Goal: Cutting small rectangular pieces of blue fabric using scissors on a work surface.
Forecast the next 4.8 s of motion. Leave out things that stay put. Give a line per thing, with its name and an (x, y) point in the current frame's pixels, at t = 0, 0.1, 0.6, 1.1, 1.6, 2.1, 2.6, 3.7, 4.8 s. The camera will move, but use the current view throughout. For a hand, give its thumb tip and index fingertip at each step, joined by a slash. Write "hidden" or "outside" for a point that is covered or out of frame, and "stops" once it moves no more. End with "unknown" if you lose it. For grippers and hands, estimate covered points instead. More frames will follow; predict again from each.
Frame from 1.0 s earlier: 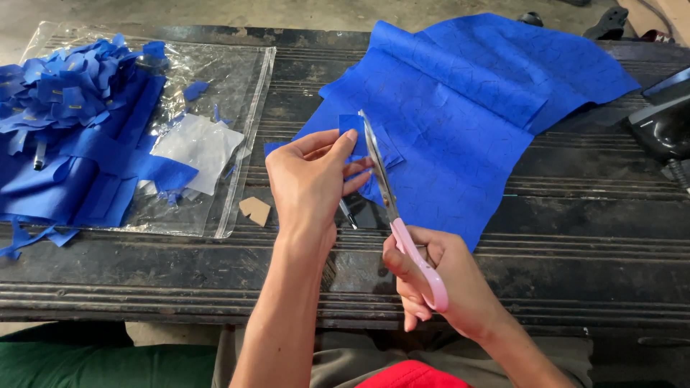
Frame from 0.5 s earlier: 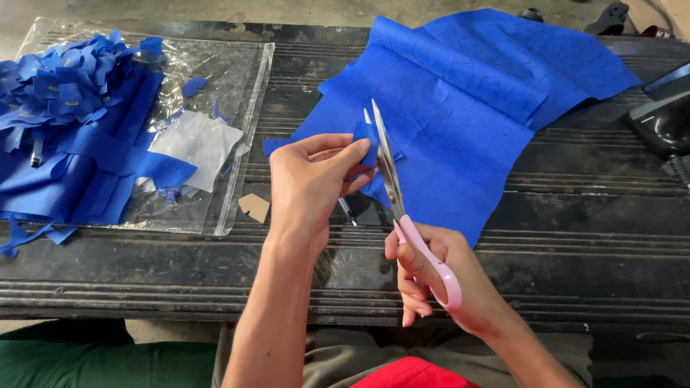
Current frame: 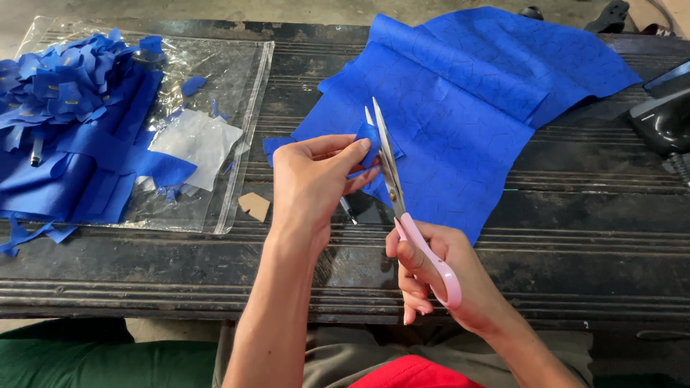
pink-handled scissors: (399, 207) (399, 206) (400, 205) (399, 206) (396, 208) (404, 203) (401, 207) (401, 206) (415, 196)
right hand: (394, 242)/(392, 259) (395, 242)/(393, 258) (395, 239)/(397, 259) (395, 238)/(397, 259) (386, 241)/(397, 262) (399, 239)/(395, 253) (395, 241)/(391, 256) (393, 240)/(391, 255) (413, 227)/(401, 240)

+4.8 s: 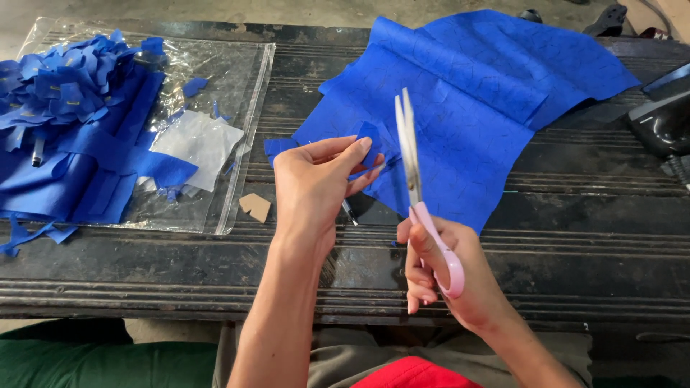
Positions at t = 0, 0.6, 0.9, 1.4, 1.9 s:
pink-handled scissors: (415, 196) (398, 208) (396, 207) (400, 207) (403, 207)
left hand: (370, 139)/(367, 143) (358, 149)/(355, 126) (373, 141)/(358, 134) (380, 144)/(366, 133) (379, 143)/(364, 134)
right hand: (412, 227)/(401, 241) (392, 241)/(388, 257) (388, 243)/(386, 258) (398, 241)/(387, 256) (399, 242)/(390, 257)

